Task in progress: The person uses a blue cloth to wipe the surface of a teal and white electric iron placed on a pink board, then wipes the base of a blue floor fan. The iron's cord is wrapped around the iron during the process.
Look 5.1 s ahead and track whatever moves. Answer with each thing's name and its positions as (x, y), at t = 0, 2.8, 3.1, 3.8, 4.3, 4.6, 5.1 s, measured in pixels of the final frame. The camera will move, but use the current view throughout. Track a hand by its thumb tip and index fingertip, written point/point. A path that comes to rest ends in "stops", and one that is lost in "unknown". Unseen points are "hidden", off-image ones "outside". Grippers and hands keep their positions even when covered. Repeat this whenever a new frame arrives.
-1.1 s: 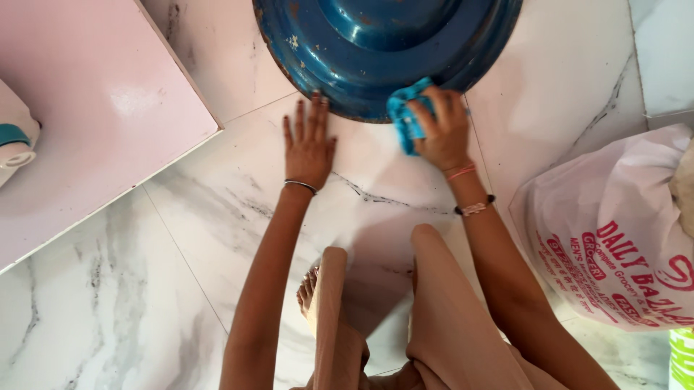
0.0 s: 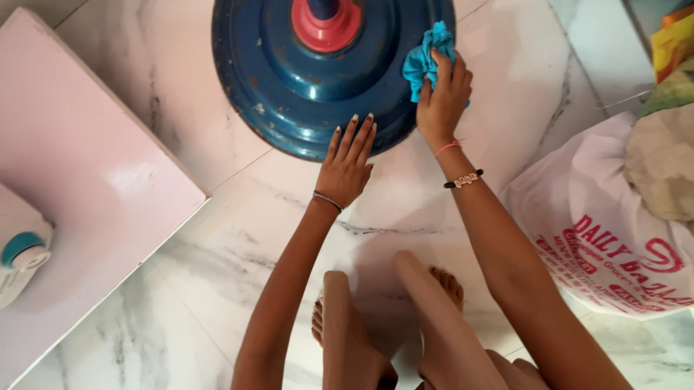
blue cloth: (429, 63) hidden outside (434, 14) (395, 95) (409, 95) (450, 80)
left hand: (371, 165)/(371, 123) (398, 78)/(413, 44) (399, 80)/(414, 45) (374, 131)/(374, 93) (358, 150)/(346, 112) (357, 159)/(350, 118) (358, 165)/(346, 117)

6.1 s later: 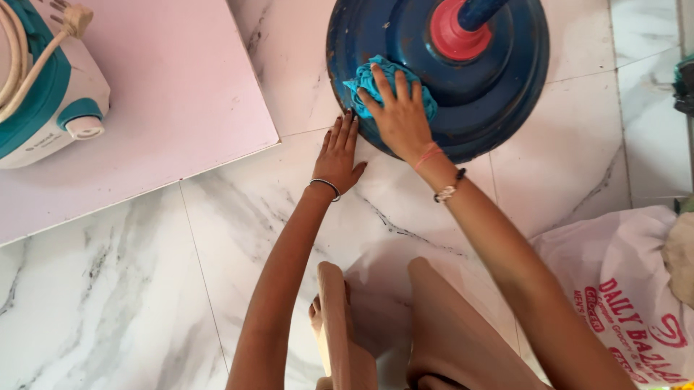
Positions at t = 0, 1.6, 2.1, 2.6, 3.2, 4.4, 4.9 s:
blue cloth: (386, 89) hidden (344, 14) (364, 56) (389, 109) (434, 105) (387, 38)
left hand: (365, 164)/(354, 117) (361, 80)/(339, 53) (365, 81)/(339, 53) (369, 89)/(341, 60) (367, 158)/(347, 124) (388, 139)/(366, 102) (385, 150)/(369, 110)

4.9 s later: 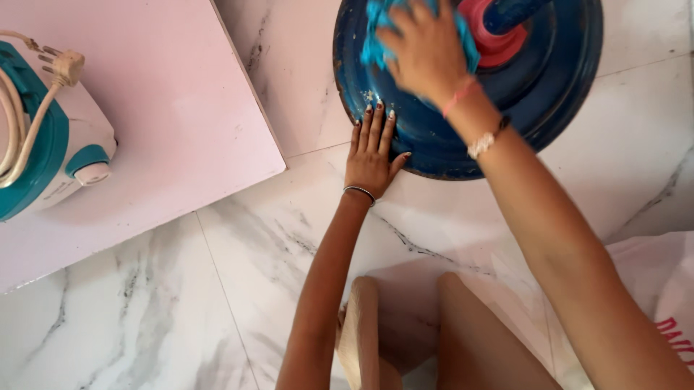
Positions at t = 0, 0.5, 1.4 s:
blue cloth: (410, 32) (390, 9) (521, 58)
left hand: (411, 153)/(391, 111) (411, 157)/(390, 116) (462, 114)/(426, 58)
right hand: (390, 58)/(385, 33) (393, 19)/(401, 8) (498, 87)/(518, 52)

